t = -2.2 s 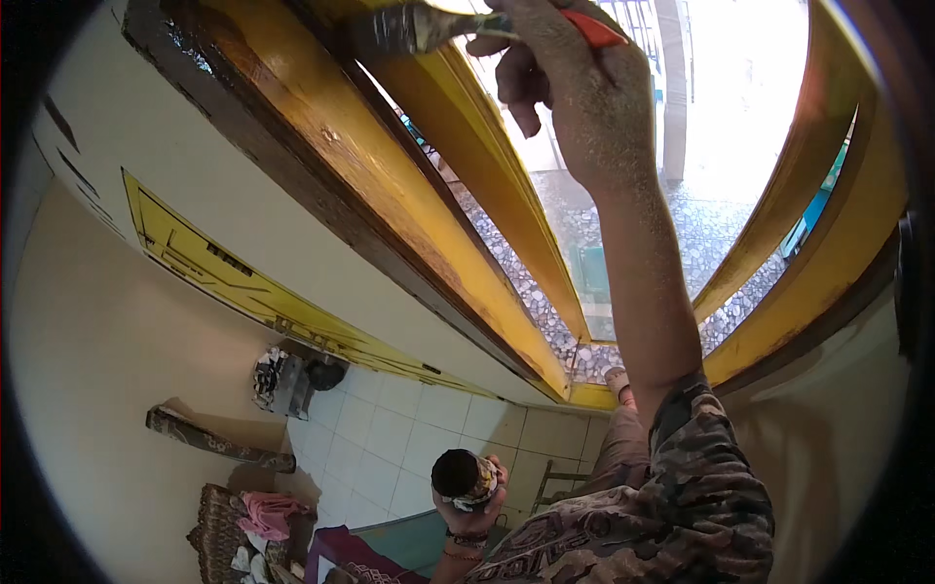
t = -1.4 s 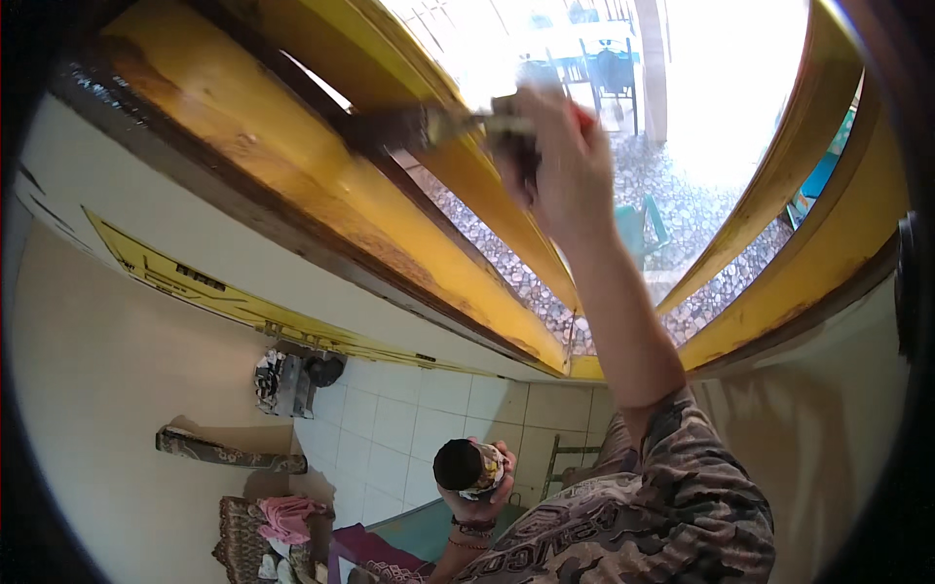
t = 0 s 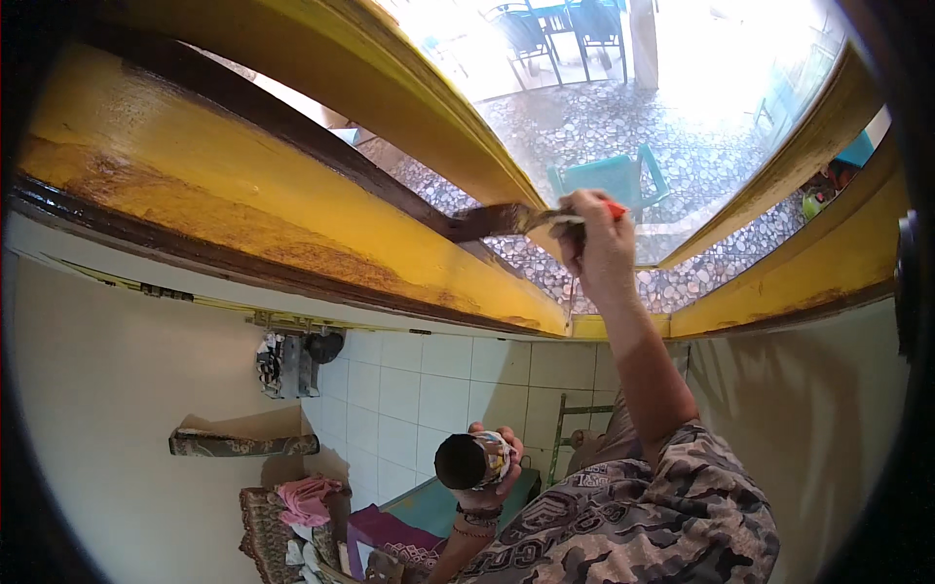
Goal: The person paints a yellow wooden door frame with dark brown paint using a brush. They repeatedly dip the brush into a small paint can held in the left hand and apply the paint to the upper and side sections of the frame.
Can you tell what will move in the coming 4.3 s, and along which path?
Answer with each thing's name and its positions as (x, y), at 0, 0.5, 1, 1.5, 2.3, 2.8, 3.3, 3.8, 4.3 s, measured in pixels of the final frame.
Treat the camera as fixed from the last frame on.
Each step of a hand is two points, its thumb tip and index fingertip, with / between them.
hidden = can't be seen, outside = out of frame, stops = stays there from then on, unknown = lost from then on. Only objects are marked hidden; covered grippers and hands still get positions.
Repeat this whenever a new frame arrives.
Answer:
paintbrush with orange handle tip: (541, 218) (535, 202) (561, 265) (527, 248) (541, 279) (521, 245) (500, 164) (513, 189) (385, 19)
left hand: (443, 450)/(475, 428) (448, 456)/(472, 426) (447, 452)/(478, 426) (456, 452)/(477, 427) (463, 450)/(482, 426) (453, 449)/(483, 430) (456, 449)/(482, 426) (451, 457)/(481, 431) (445, 460)/(483, 435)
right hand: (584, 190)/(566, 206) (580, 172)/(560, 186) (570, 248)/(567, 258) (561, 232)/(546, 244) (572, 269)/(561, 277) (534, 222)/(532, 240) (543, 122)/(531, 155) (530, 144)/(532, 171) outside

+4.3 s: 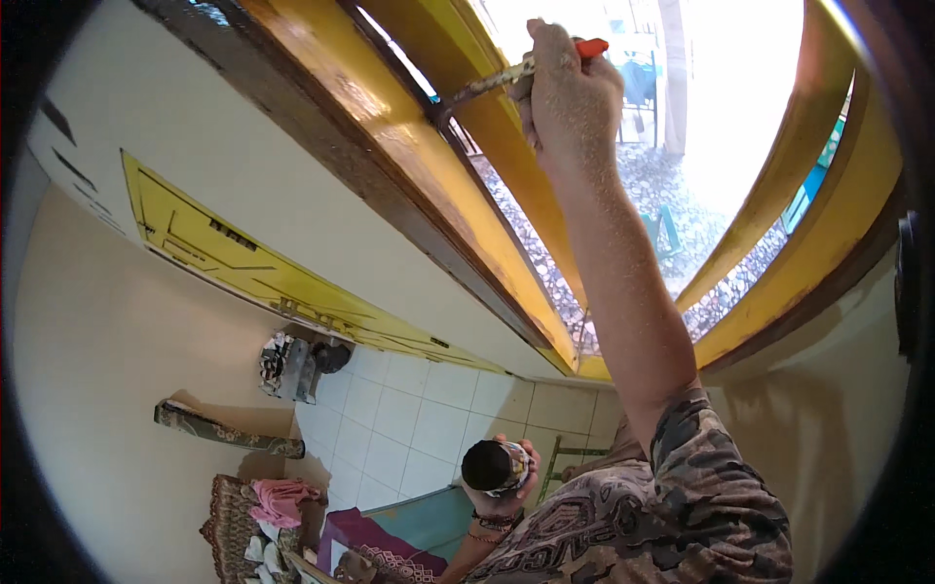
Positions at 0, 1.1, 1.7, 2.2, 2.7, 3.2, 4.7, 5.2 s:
paintbrush with orange handle tip: (511, 74) (574, 317) (592, 333) (577, 319) (585, 309) (492, 421) outside outside
small paint can: (495, 467) (496, 470) (497, 470) (498, 471) (494, 473) (462, 459) (393, 526) (395, 526)
left hand: (461, 460)/(500, 440) (487, 456)/(511, 430) unknown
right hand: (540, 30)/(529, 60) (587, 301)/(584, 310) (602, 321)/(597, 328) (600, 311)/(593, 319) (614, 293)/(605, 303) (521, 365)/(525, 363) outside outside

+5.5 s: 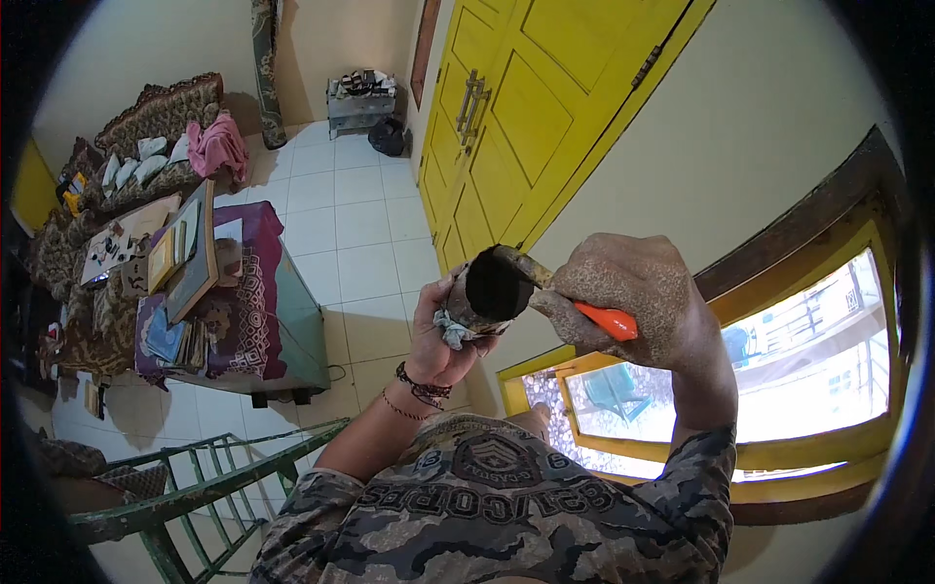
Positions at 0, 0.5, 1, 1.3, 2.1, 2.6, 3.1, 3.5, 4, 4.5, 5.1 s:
paintbrush with orange handle tip: (545, 282) (565, 306) (617, 291) (703, 315) (868, 247) (855, 250) (843, 248) (848, 251) (757, 321) (883, 253) (861, 251)
small paint can: (488, 292) (479, 281) (483, 288) (463, 316) (473, 342) (481, 344) (473, 347) (480, 346) (486, 334) (483, 341) (476, 339)
left hand: (440, 277)/(478, 268) (424, 266)/(474, 260) (441, 275)/(485, 271) (433, 295)/(480, 297) (451, 318)/(488, 323) (459, 319)/(497, 330) (453, 323)/(488, 337) (458, 319)/(497, 331) (463, 304)/(509, 324) (463, 315)/(503, 327) (455, 311)/(497, 325)
right hand: (546, 324)/(562, 296) (585, 359)/(580, 315) (640, 333)/(657, 308) (726, 356)/(729, 345) (868, 273)/(868, 264) (856, 272)/(856, 267) (845, 269)/(844, 260) (852, 274)/(851, 266) (771, 340)/(767, 339) (894, 275)/(890, 268) (871, 276)/(868, 273)

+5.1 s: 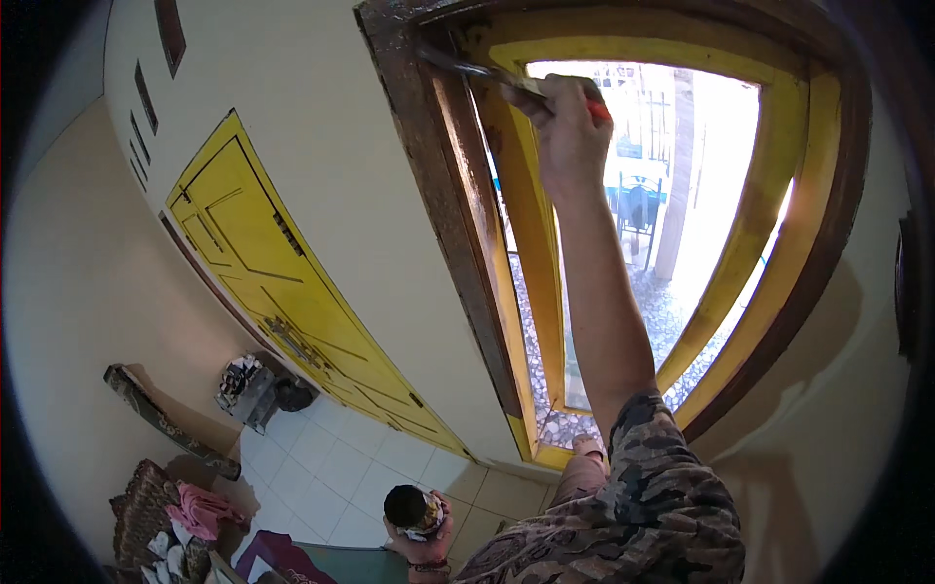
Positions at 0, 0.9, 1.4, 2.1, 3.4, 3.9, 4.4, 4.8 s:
paintbrush with orange handle tip: (511, 85) (535, 225) (524, 212) (539, 254) (544, 86) (540, 123) (550, 288) (547, 265)
small paint can: (413, 511) (420, 505) (410, 515) (432, 498) (442, 494) (438, 494) (443, 492) (440, 499)
left hand: (382, 510)/(415, 490) (385, 504)/(430, 486) (379, 515)/(418, 496) (402, 492)/(438, 477) (413, 488)/(445, 473) (409, 491)/(442, 471) (404, 489)/(450, 475) (401, 496)/(454, 482)
right hand: (551, 74)/(546, 79) (547, 195)/(547, 207) (563, 217)/(562, 228) (577, 260)/(566, 256) (585, 87)/(569, 88) (578, 127)/(560, 131) (561, 263)/(558, 274) (574, 266)/(566, 268)

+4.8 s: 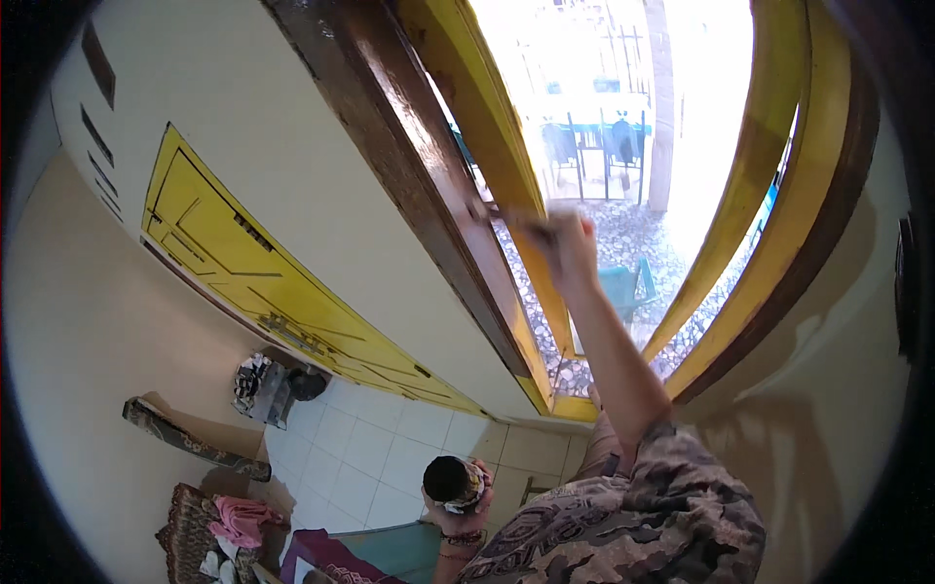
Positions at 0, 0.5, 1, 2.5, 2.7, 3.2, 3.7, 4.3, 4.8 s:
paintbrush with orange handle tip: (526, 219) (490, 41) (514, 76) (538, 313) (564, 342) outside (489, 61) (535, 315) (557, 376)
small paint can: (454, 483) (451, 484) (445, 484) (463, 462) (460, 468) (446, 485) (435, 488) (442, 487) (451, 473)
left hand: (415, 486)/(466, 463) (411, 487)/(458, 461) (410, 484)/(448, 461) (439, 449)/(468, 434) (425, 456)/(463, 439) (411, 487)/(460, 469) (404, 488)/(438, 466) (415, 473)/(447, 456) (440, 459)/(461, 444)
right hand: (556, 215)/(548, 219) (512, 24)/(502, 31) (566, 80)/(553, 78) (566, 311)/(561, 309) (571, 323)/(570, 325) outside (525, 59)/(514, 62) (550, 306)/(546, 307) (562, 372)/(560, 371)

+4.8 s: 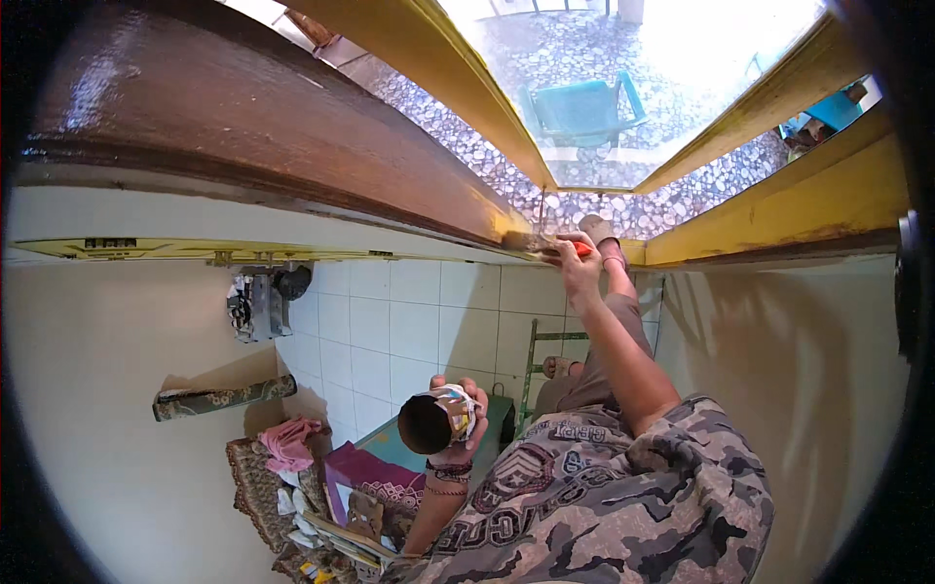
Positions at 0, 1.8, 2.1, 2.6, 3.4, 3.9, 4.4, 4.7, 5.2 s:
paintbrush with orange handle tip: (549, 244) (498, 181) (452, 147) hidden (517, 178) (489, 182) (538, 214) (528, 230) (515, 249)
small paint can: (435, 419) (459, 415) (457, 414) (460, 419) (458, 429) (458, 428) (462, 421) stops
left hand: (418, 404)/(438, 378) (449, 399)/(466, 370) (446, 394)/(462, 368) (434, 397)/(460, 376) (452, 409)/(468, 385) (450, 406)/(469, 382) (453, 401)/(473, 379) stops
right hand: (555, 237)/(553, 236) (537, 169)/(529, 166) (516, 143)/(508, 134) unknown

